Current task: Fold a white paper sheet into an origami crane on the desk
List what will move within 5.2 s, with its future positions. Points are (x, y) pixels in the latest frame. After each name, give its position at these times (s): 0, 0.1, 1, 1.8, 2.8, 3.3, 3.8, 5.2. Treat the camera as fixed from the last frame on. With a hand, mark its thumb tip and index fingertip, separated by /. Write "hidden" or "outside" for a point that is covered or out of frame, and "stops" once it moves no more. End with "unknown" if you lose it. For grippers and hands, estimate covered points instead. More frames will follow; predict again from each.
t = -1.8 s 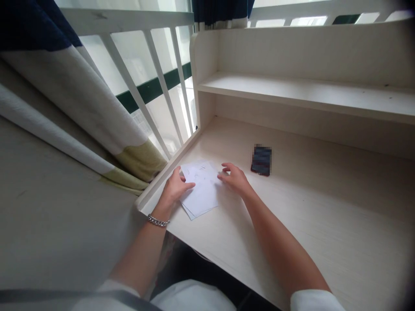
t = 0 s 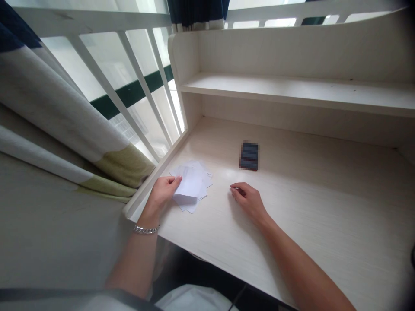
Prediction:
right hand: (235, 190)/(231, 188) (236, 190)/(231, 188) (269, 194)/(264, 184) (265, 203)/(261, 195) (267, 193)/(267, 184) (265, 192)/(268, 186) (266, 192)/(268, 188) (265, 192)/(267, 189)

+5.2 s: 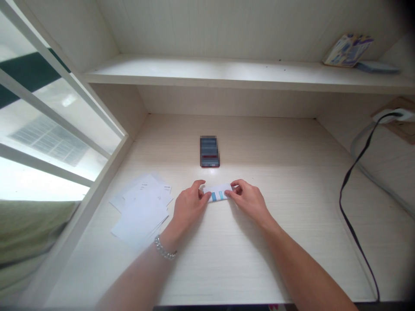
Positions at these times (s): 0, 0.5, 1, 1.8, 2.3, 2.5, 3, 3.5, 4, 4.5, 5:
left hand: (208, 193)/(206, 183) (207, 192)/(205, 183) (207, 192)/(204, 183) (208, 188)/(203, 175) (214, 207)/(221, 203) (215, 204)/(219, 205) (212, 195)/(213, 190) (213, 193)/(210, 180) (212, 193)/(208, 184) stops
right hand: (230, 192)/(231, 188) (229, 191)/(232, 189) (229, 191)/(233, 192) (230, 190)/(231, 184) (233, 189)/(236, 179) (232, 195)/(233, 186) (233, 195)/(231, 198) (234, 193)/(233, 190) (234, 194)/(236, 188) (235, 193)/(238, 191) (236, 193)/(238, 194)

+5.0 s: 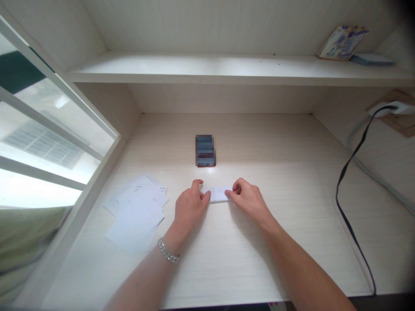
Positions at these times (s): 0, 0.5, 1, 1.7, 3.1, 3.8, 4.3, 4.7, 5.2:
small white paper sheet with blue stripes on one side: (218, 194) (218, 194) (219, 194) (218, 194) (218, 194) (221, 196) (220, 196) (218, 205) (221, 211)
left hand: (207, 192)/(203, 184) (208, 192)/(203, 184) (208, 191)/(204, 185) (208, 192)/(205, 188) (215, 196)/(208, 189) (215, 197)/(212, 190) (222, 199)/(217, 198) (217, 197)/(216, 199) (219, 197)/(220, 201)
right hand: (232, 192)/(234, 193) (232, 192)/(234, 193) (232, 192)/(235, 193) (232, 191)/(234, 192) (224, 193)/(225, 189) (225, 195)/(226, 189) (227, 186)/(226, 184) (224, 189)/(223, 186) (224, 193)/(223, 191)

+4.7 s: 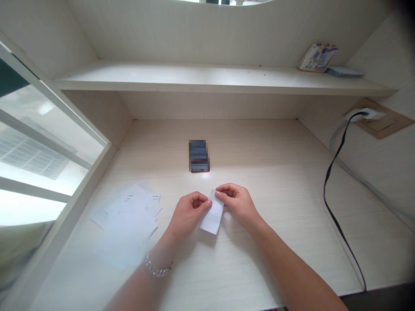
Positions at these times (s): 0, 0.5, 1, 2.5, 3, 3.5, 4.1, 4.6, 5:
small white paper sheet with blue stripes on one side: (213, 212) (216, 217) (214, 212) (215, 197) (213, 194) (216, 203) (217, 211) (218, 198) (208, 198)
left hand: (212, 203)/(210, 205) (213, 203)/(214, 207) (212, 201)/(212, 202) (213, 204)/(214, 204) (211, 201)/(211, 200) (213, 201)/(212, 206) (214, 203)/(213, 209) (211, 204)/(213, 201) (201, 200)/(196, 179)
right hand: (218, 194)/(217, 192) (218, 199)/(217, 197) (222, 193)/(223, 188) (216, 202)/(215, 199) (215, 202)/(214, 204) (220, 196)/(220, 201) (222, 192)/(222, 197) (228, 188)/(224, 193) (223, 197)/(221, 193)

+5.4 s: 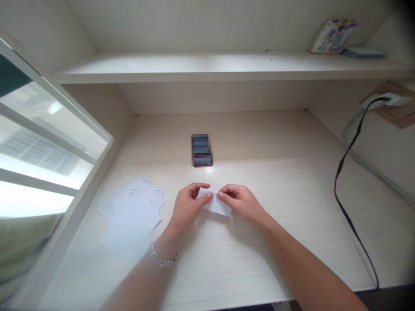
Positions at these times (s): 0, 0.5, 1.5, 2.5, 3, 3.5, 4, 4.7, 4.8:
small white paper sheet with blue stripes on one side: (215, 203) (218, 205) (213, 200) (222, 197) (217, 208) (212, 190) (209, 204) (205, 209) (205, 209)
left hand: (211, 194)/(209, 187) (208, 187)/(215, 195) (206, 189)/(206, 191) (199, 188)/(201, 190) (209, 194)/(210, 199) (201, 187)/(202, 190) (209, 198)/(213, 197) stops
right hand: (221, 195)/(219, 199) (223, 198)/(222, 203) (231, 191)/(230, 194) (229, 189)/(229, 192) (226, 200)/(224, 203) (223, 190)/(221, 193) (221, 197)/(217, 200) (224, 200)/(215, 197) (223, 197)/(215, 197)

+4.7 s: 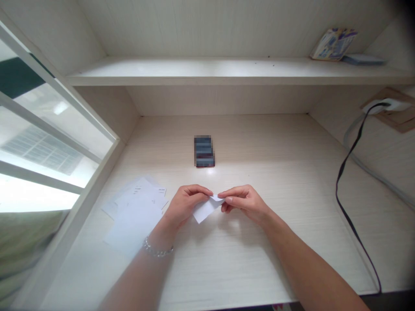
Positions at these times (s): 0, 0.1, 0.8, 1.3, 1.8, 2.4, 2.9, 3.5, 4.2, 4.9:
right hand: (226, 199)/(218, 196) (226, 197)/(217, 196) (220, 200)/(216, 197) (220, 202)/(216, 197) (220, 199)/(217, 195) (220, 198)/(217, 196) (224, 193)/(218, 192) (218, 199)/(214, 200) stops

